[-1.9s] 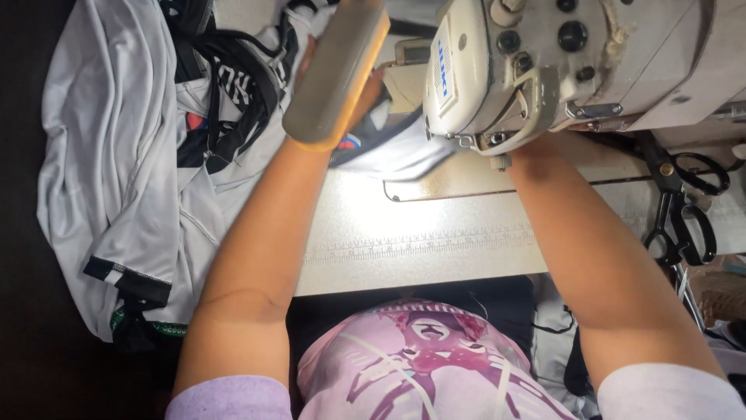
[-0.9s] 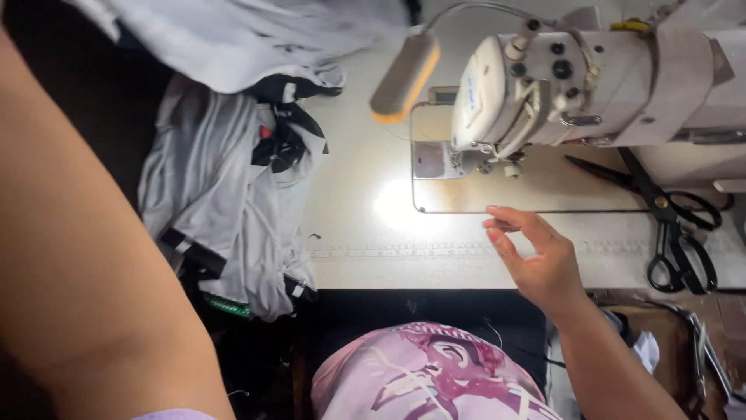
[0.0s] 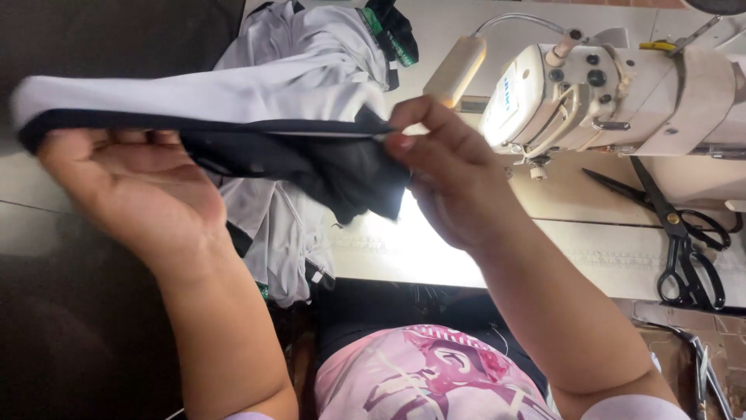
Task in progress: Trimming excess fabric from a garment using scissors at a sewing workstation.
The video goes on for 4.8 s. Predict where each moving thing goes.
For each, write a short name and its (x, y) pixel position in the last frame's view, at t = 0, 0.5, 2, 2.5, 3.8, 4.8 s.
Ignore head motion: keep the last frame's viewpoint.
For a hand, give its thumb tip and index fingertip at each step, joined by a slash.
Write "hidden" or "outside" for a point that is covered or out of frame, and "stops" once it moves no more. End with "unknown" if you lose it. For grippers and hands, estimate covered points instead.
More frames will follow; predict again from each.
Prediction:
light grey jersey with dark trim: (274, 128) (291, 148) (329, 147) (328, 149) (330, 158) (327, 157)
right hand: (395, 150)/(394, 143) (425, 256)/(420, 270) (489, 213)/(486, 213) (489, 212)/(486, 213) (695, 220)/(737, 212) (692, 229)/(739, 204)

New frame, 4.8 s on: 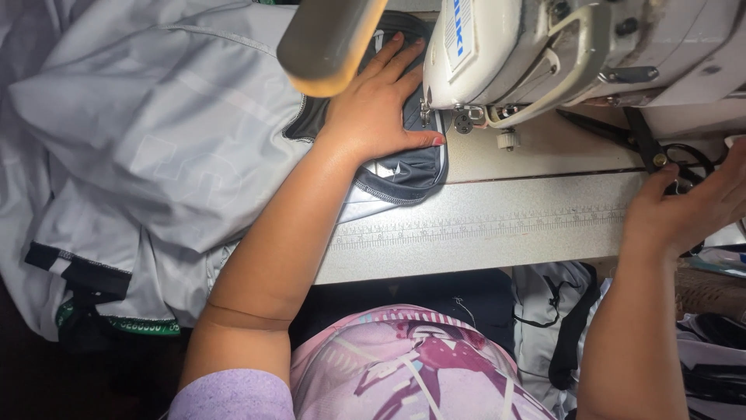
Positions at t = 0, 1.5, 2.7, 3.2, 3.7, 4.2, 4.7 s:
light grey jersey with dark trim: (210, 134) (237, 157) (249, 163) (240, 159) (242, 167) (251, 156) (241, 155)
left hand: (439, 143)/(430, 56) (444, 232)/(425, 171) (464, 230)/(435, 158) (452, 229)/(425, 153) (425, 237)/(420, 203) (453, 247)/(447, 183) (444, 237)/(426, 174)
right hand: (676, 171)/(742, 143) (429, 193)/(431, 188) (449, 222)/(442, 201) (441, 192)/(440, 184) (437, 177)/(431, 176) (446, 221)/(448, 212) (439, 197)/(436, 190)

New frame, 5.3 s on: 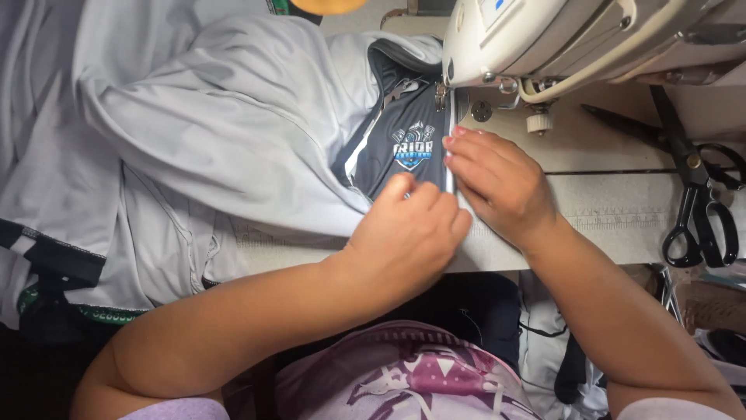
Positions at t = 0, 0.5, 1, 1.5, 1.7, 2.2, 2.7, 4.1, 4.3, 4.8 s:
light grey jersey with dark trim: (251, 134) (245, 133) (250, 119) (269, 132) (275, 131) (269, 121) (279, 125) (261, 93) (268, 86) (268, 94)
left hand: (447, 217)/(445, 228) (456, 247)/(435, 191) (446, 193)/(434, 148) (451, 255)/(450, 175) (454, 252)/(429, 198) (447, 209)/(425, 164) (440, 260)/(449, 170) (393, 74)/(393, 50) (400, 70)/(383, 45) (383, 34)/(365, 50)
right hand: (460, 168)/(448, 166) (449, 209)/(454, 199) (447, 168)/(451, 163) (462, 208)/(456, 200) (459, 199)/(455, 194) (461, 157)/(448, 157) (454, 216)/(454, 201) (439, 199)/(442, 190) (440, 201)/(446, 192) (445, 201)/(450, 192)

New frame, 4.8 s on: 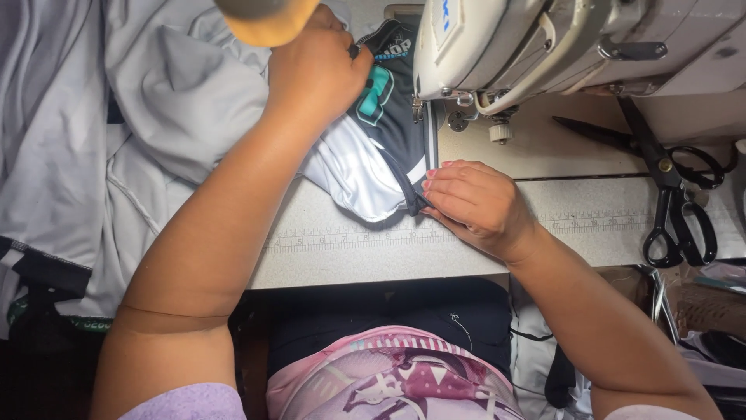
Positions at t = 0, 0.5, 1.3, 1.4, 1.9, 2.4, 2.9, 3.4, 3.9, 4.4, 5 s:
light grey jersey with dark trim: (251, 105) (289, 131) (267, 128) (264, 123) (286, 125) (272, 128) (272, 127) (274, 121) (273, 121) (270, 120) (269, 113)
right hand: (420, 206)/(426, 197) (419, 205)/(427, 200) (419, 203)/(428, 198) (419, 194)/(429, 190) (433, 173)/(426, 169) (436, 210)/(427, 201) (431, 202)/(425, 195) (434, 182)/(423, 176) (453, 161)/(423, 162) (457, 164)/(423, 159) (448, 186)/(432, 151)

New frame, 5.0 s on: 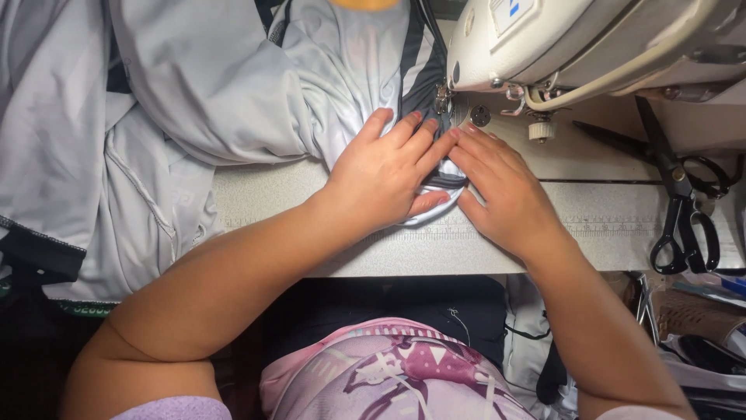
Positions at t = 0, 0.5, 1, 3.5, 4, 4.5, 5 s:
light grey jersey with dark trim: (286, 93) (285, 97) (285, 98) (254, 143) (243, 157) (239, 151) (233, 158)
black tailor's scissors with gold pivot: (677, 175) (677, 175) (677, 175) (677, 175) (670, 194) (515, 299) (426, 270)
left hand: (448, 194)/(447, 126) (448, 196)/(441, 130) (449, 194)/(441, 126) (239, 179)/(230, 130) (146, 154)/(198, 160) (237, 178)/(230, 174) (245, 182)/(244, 179)
right hand: (466, 182)/(455, 146) (697, 182)/outside (703, 181)/(734, 169) (674, 244)/(696, 226) (665, 270)/(669, 248) (518, 392)/(526, 343) (443, 356)/(465, 310)

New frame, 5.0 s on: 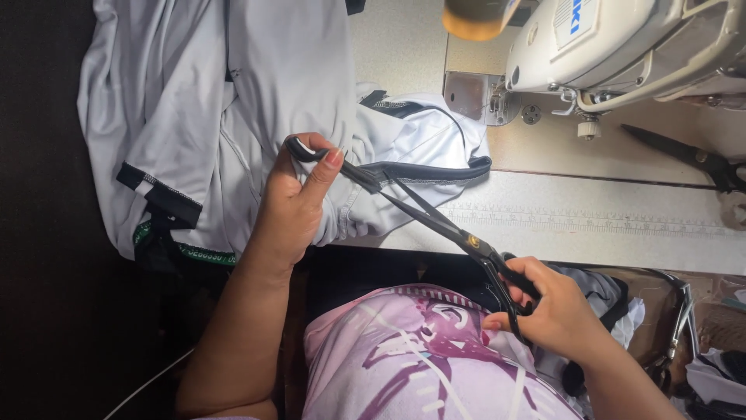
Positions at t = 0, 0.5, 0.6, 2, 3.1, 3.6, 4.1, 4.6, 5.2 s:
light grey jersey with dark trim: (326, 134) (327, 132) (326, 132) (343, 151) (326, 154) (335, 165) (339, 172) stops
black tailor's scissors with gold pivot: (473, 243) (471, 225) (474, 222) (484, 207) (524, 248) (515, 298) (525, 289) (523, 293) (507, 279)
left hand: (334, 154)/(332, 152) (338, 157)/(345, 155) (337, 157)/(347, 156) (331, 138)/(334, 127) (311, 200)/(297, 200) (391, 257)/(377, 284) (389, 271)/(375, 297) (394, 279)/(386, 294) (354, 256)/(354, 240)
right hand: (480, 324)/(503, 286) (491, 291)/(518, 250) (497, 281)/(522, 247) (506, 274)/(538, 228) (547, 332)/(537, 307) (551, 385)/(547, 355) (544, 376)/(565, 336) (549, 385)/(574, 338) (537, 361)/(554, 322)

